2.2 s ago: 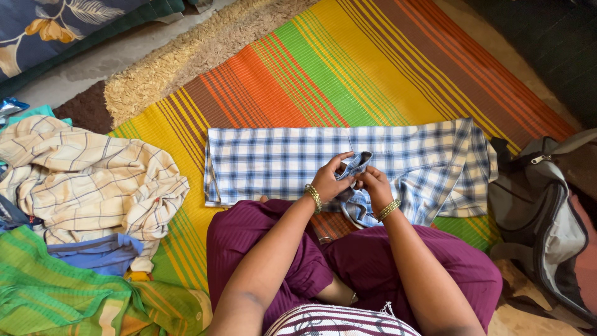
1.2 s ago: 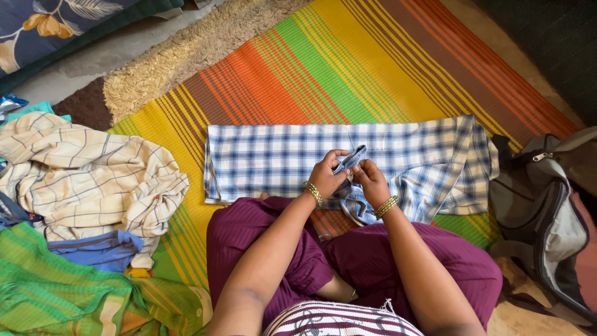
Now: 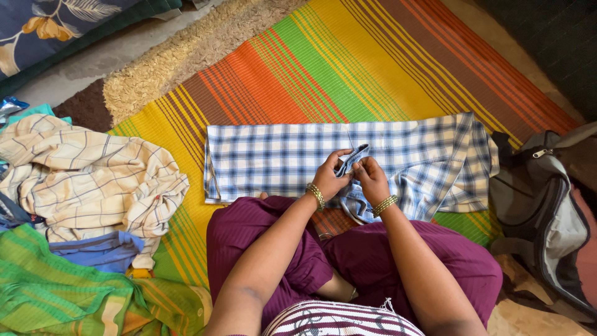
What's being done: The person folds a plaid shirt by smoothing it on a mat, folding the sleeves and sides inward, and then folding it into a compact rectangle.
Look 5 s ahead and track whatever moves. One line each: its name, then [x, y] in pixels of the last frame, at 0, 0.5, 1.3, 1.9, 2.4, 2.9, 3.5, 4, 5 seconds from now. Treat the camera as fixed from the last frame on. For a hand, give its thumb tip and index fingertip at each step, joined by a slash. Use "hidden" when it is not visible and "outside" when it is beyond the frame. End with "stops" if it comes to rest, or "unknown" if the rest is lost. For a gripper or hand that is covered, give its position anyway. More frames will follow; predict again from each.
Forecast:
left hand: [353, 175]/[351, 152] [351, 175]/[346, 155] [350, 169]/[345, 158] [349, 168]/[343, 160] [346, 162]/[345, 161] [348, 164]/[345, 162] [349, 165]/[343, 156] [351, 165]/[346, 160] [265, 177]/[252, 148]
right hand: [356, 165]/[357, 167] [356, 165]/[356, 167] [359, 164]/[357, 165] [353, 170]/[354, 162] [352, 172]/[359, 165] [354, 176]/[358, 171] [357, 166]/[360, 159] [352, 169]/[356, 160] [438, 163]/[441, 155]

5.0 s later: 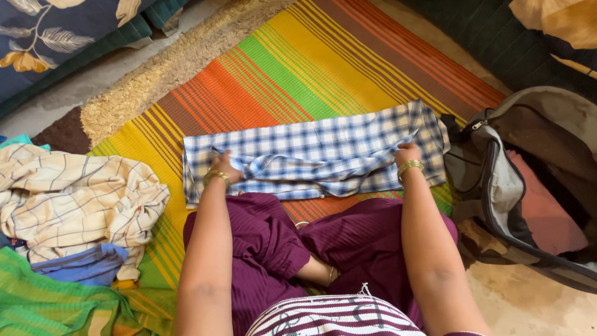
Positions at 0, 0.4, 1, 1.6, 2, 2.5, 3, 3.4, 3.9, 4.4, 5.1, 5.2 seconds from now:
blue and white plaid shirt: [319, 159] [322, 158] [319, 160] [321, 161] [318, 161] [329, 166] [333, 166] [334, 173] [335, 168] [338, 156] [329, 155] [330, 152]
left hand: [241, 177]/[228, 153] [225, 156]/[230, 150] [189, 151]/[192, 155] [212, 147]/[203, 147] [186, 155]/[180, 160] [210, 141]/[206, 142] [309, 112]/[303, 107] [197, 100]/[194, 105] [301, 86]/[298, 86] [250, 96]/[254, 81] [209, 128]/[206, 128] [192, 128]/[191, 124]
right hand: [396, 150]/[397, 144] [386, 162]/[380, 150] [397, 141]/[404, 128] [382, 155]/[390, 147] [381, 156]/[389, 147] [384, 159]/[390, 152] [400, 151]/[410, 147] [389, 166]/[399, 156] [382, 161]/[382, 156] [432, 155]/[431, 152] [390, 150]/[394, 147] [394, 151]/[398, 148]

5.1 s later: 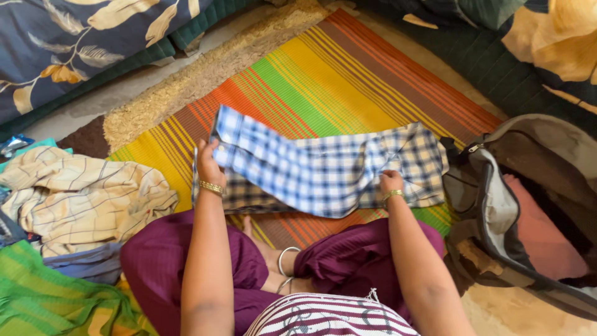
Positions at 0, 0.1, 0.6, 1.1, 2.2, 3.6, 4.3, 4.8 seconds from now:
blue and white plaid shirt: [322, 173] [323, 170] [320, 171] [317, 174] [309, 174] [308, 174] [310, 172] [313, 172]
left hand: [213, 144]/[211, 144] [199, 144]/[198, 140] [215, 173]/[206, 179] [222, 174]/[205, 181] [194, 173]/[187, 176] [202, 178]/[184, 185] [197, 180]/[183, 191] [283, 173]/[278, 154]
right hand: [380, 170]/[384, 168] [384, 172]/[387, 169] [377, 175]/[378, 175] [386, 159]/[391, 153] [389, 137]/[393, 136] [330, 173]/[344, 160] [331, 180]/[349, 169] [311, 180]/[318, 163]

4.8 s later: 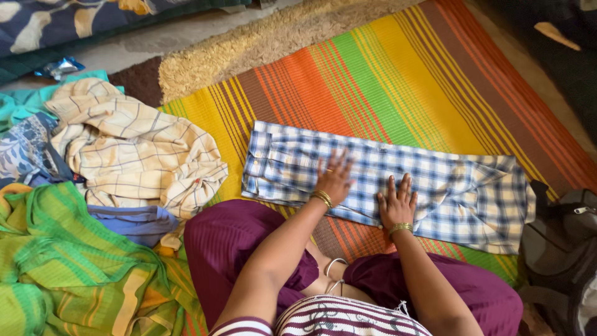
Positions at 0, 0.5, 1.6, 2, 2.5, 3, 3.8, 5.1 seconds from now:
left hand: [354, 179]/[353, 157] [358, 177]/[353, 156] [298, 149]/[295, 129] [296, 145]/[293, 128] [322, 169]/[311, 151] stops
right hand: [380, 193]/[392, 175] [377, 191]/[388, 174] [379, 194]/[389, 176] [379, 195]/[391, 177] [381, 193]/[394, 179] [348, 179]/[361, 160] [427, 170]/[449, 166] [473, 161]/[494, 157]

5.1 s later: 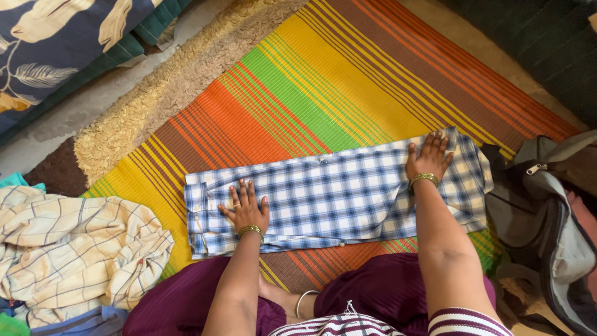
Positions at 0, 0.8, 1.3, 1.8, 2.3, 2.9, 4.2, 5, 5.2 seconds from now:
left hand: [263, 198]/[250, 182] [262, 196]/[249, 180] [263, 195]/[249, 179] [265, 196]/[250, 180] [267, 185]/[253, 169] [266, 177]/[253, 160] [229, 215]/[230, 191] [263, 201]/[254, 179] [319, 230]/[317, 203]
right hand: [413, 143]/[434, 132] [427, 143]/[438, 134] [299, 206]/[305, 184] [364, 183]/[382, 168] [370, 179]/[389, 163] [372, 178]/[393, 163] [371, 173]/[393, 160] [382, 183]/[397, 164] [375, 198]/[388, 174]

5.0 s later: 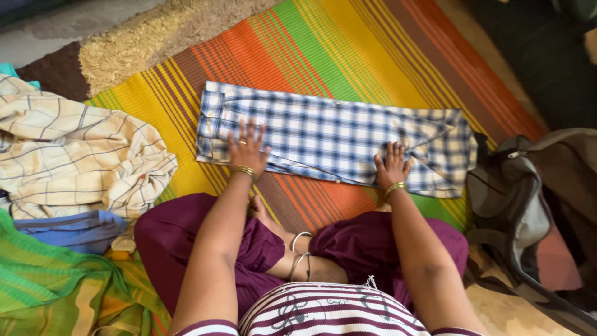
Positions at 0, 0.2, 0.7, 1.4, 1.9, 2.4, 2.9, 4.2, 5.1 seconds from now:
blue and white plaid shirt: [338, 141] [338, 141] [338, 141] [350, 146] [349, 144] stops
left hand: [270, 149]/[265, 126] [318, 183]/[320, 160] [325, 194]/[328, 169] [329, 185]/[318, 165] [327, 179]/[324, 170] [327, 172]/[322, 156] [331, 167]/[322, 148] [323, 133]/[317, 110] [270, 108]/[260, 89]
right hand: [379, 155]/[394, 142] [370, 167]/[386, 148] [360, 186]/[357, 175] [358, 187]/[357, 179] [360, 180]/[360, 178] [363, 170]/[367, 161] [354, 165]/[366, 149] [349, 167]/[361, 151] [350, 168]/[361, 152]

